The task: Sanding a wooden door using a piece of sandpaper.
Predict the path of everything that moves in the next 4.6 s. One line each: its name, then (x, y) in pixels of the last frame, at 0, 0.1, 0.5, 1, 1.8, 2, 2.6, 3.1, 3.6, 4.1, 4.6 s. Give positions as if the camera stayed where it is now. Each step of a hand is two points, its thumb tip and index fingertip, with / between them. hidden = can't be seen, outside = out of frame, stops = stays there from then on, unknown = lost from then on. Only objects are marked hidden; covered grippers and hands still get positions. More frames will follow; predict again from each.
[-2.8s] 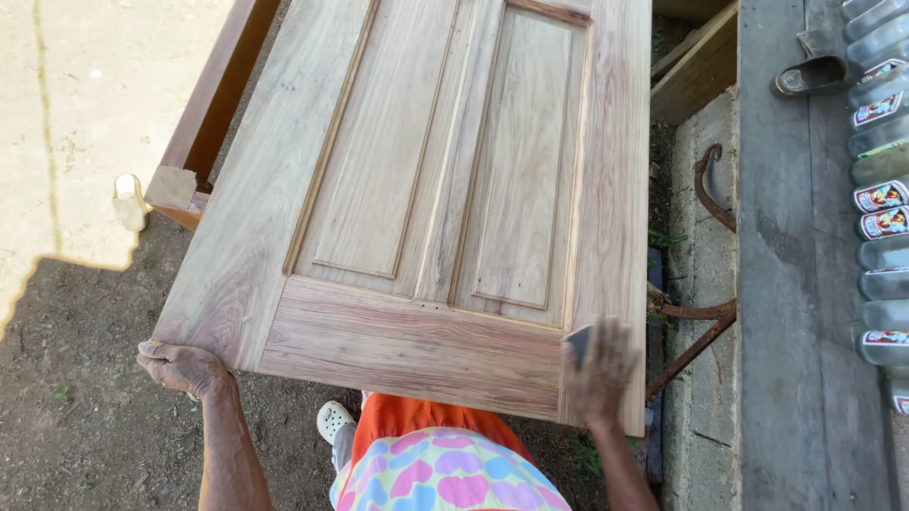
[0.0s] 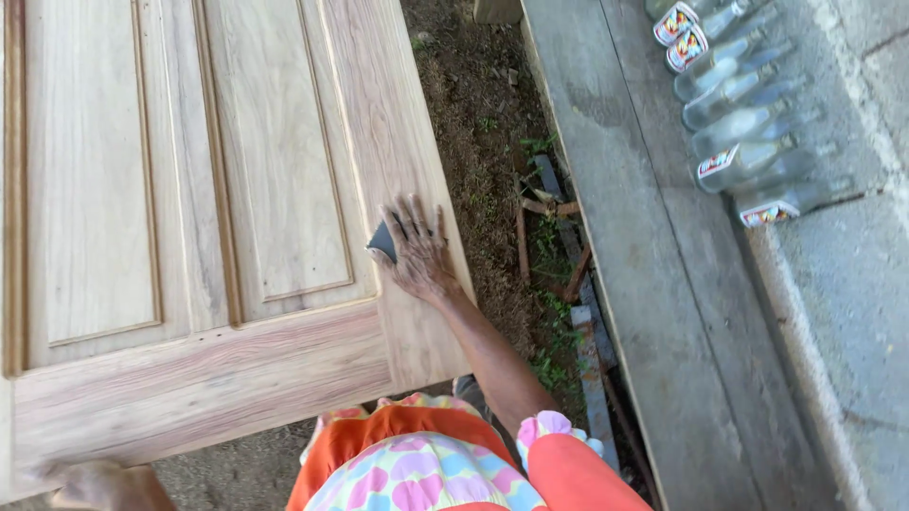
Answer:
dark grey sandpaper piece: (391, 240) (387, 234) (414, 296) (424, 288) (446, 376) (435, 345) (398, 192) (442, 351) (419, 220) (446, 314) (399, 239)
right hand: (370, 252)/(386, 204) (369, 246)/(383, 197) (404, 324)/(394, 260) (423, 321)/(399, 264) (445, 398)/(411, 344) (439, 376)/(401, 329) (385, 218)/(379, 165) (437, 378)/(410, 321) (412, 251)/(392, 202) (440, 338)/(420, 283) (394, 266)/(373, 210)

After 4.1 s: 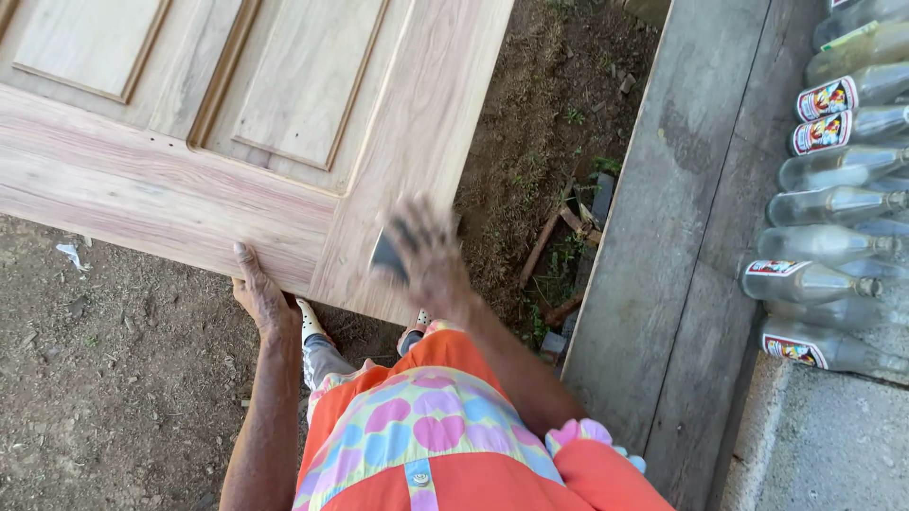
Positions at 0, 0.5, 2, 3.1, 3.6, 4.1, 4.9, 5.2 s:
dark grey sandpaper piece: (396, 251) (396, 157) (368, 164) (416, 49) (407, 47) (290, 233) (341, 262) (357, 213)
left hand: (236, 248)/(245, 240) (232, 248)/(244, 247) (214, 244)/(233, 247) (173, 157)/(130, 128) (167, 146)/(126, 132) (159, 163)/(107, 122) (221, 188)/(162, 155) (216, 188)/(155, 154)
right hand: (376, 270)/(389, 209) (376, 180)/(386, 114) (353, 191)/(354, 131) (403, 52)/(423, 16) (398, 53)/(416, 15) (292, 230)/(295, 176) (339, 269)/(354, 221) (345, 239)/(351, 191)

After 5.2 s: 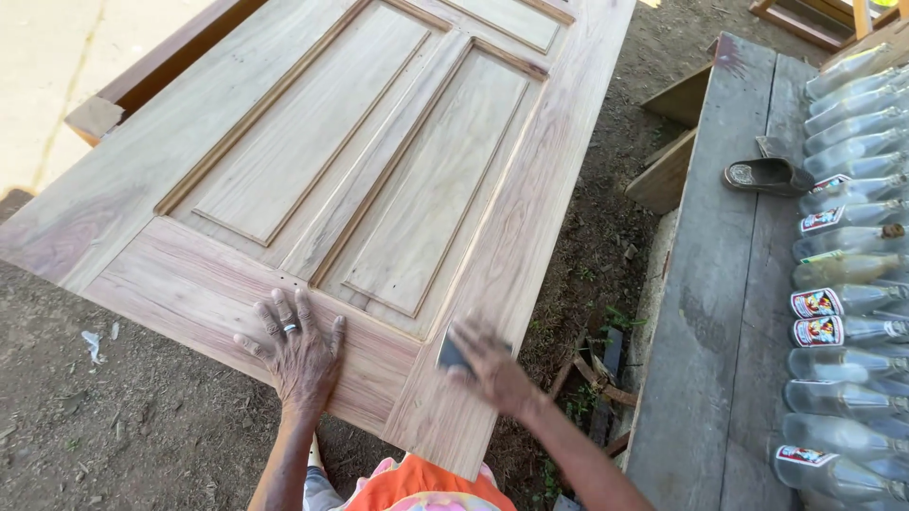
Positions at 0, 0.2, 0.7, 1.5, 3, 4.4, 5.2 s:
dark grey sandpaper piece: (460, 351) (488, 261) (416, 441) (448, 351) (505, 273) (449, 358) (485, 259)
right hand: (450, 375)/(452, 329) (471, 279)/(483, 245) (400, 455)/(388, 416) (433, 366)/(425, 337) (493, 299)/(489, 266) (439, 378)/(448, 328) (466, 271)/(481, 238)

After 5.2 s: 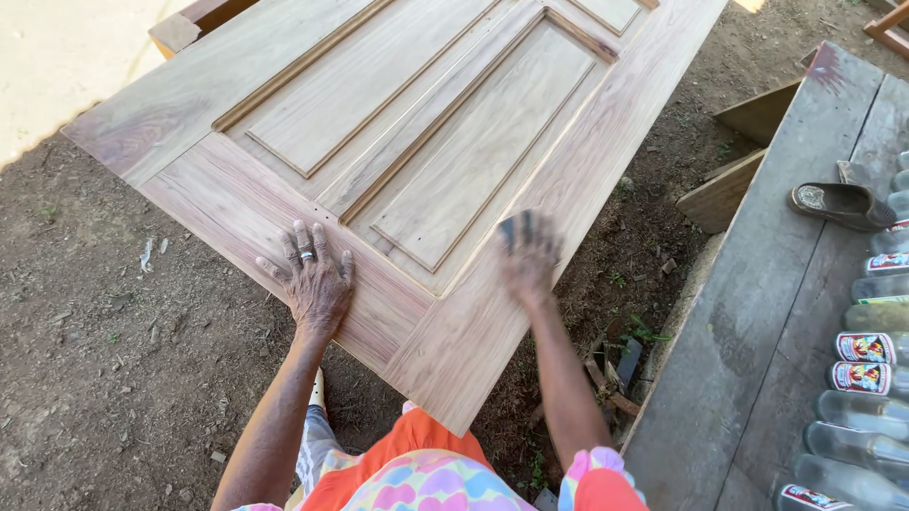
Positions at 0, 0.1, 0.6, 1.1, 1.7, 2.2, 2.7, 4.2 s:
dark grey sandpaper piece: (517, 231) (466, 271) (454, 294) (460, 302) (476, 327) (540, 222) (536, 228) (533, 187)
left hand: (350, 253)/(313, 226) (350, 252)/(314, 225) (352, 251)/(317, 222) (503, 332)/(485, 282) (503, 366)/(508, 319) (566, 260)/(570, 219) (556, 267)/(559, 223) (562, 218)/(549, 175)
right hand: (496, 240)/(518, 210) (453, 280)/(475, 241) (424, 334)/(428, 292) (599, 346)/(610, 330) (641, 399)/(682, 393) (640, 398)/(677, 394) stops

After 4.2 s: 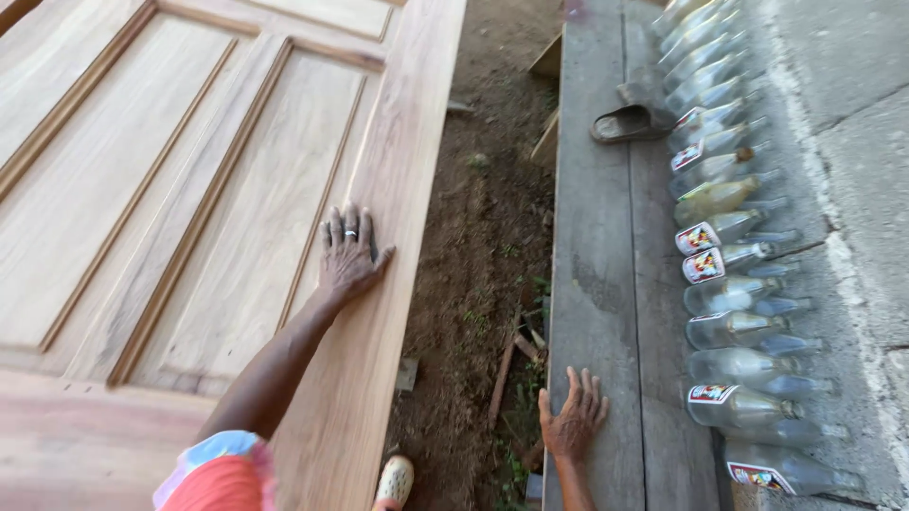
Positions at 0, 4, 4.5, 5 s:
dark grey sandpaper piece: (345, 231) (293, 426) (13, 430) (115, 430)
left hand: (390, 250)/(358, 210) (335, 447)/(309, 396) (96, 411)/(53, 377) (180, 413)/(122, 387)

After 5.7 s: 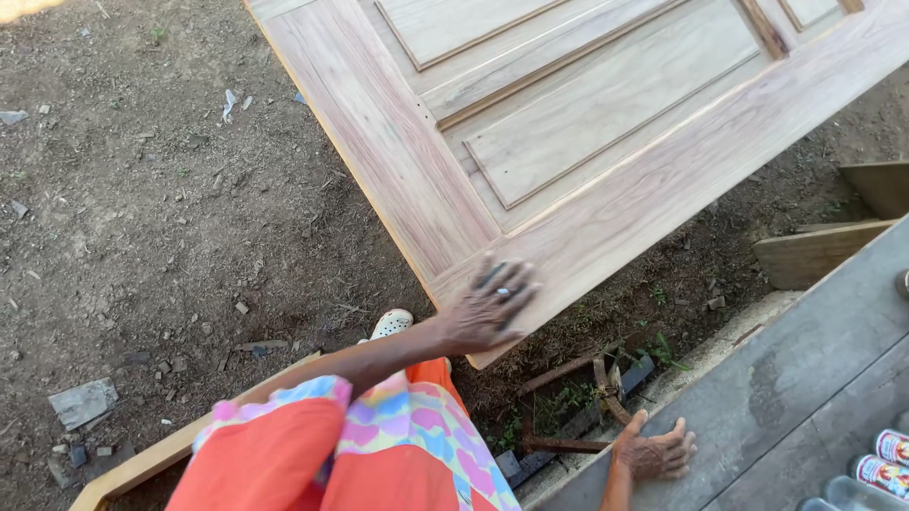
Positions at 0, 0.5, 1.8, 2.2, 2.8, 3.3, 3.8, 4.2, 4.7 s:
dark grey sandpaper piece: (500, 287) (514, 279) (515, 218) (552, 218) (493, 286) (533, 262) (471, 289) (541, 226) (440, 245)
left hand: (525, 337)/(536, 283) (541, 330)/(549, 278) (554, 257)/(547, 205) (588, 252)/(580, 200) (523, 333)/(532, 280) (560, 310)/(568, 257) (501, 335)/(509, 285) (575, 267)/(574, 219) (477, 273)/(475, 223)
right hand: (644, 408)/(685, 419) (638, 415)/(681, 424) (636, 420)/(679, 428) (633, 421)/(676, 428) (639, 418)/(683, 426) (638, 423)/(683, 432) stops

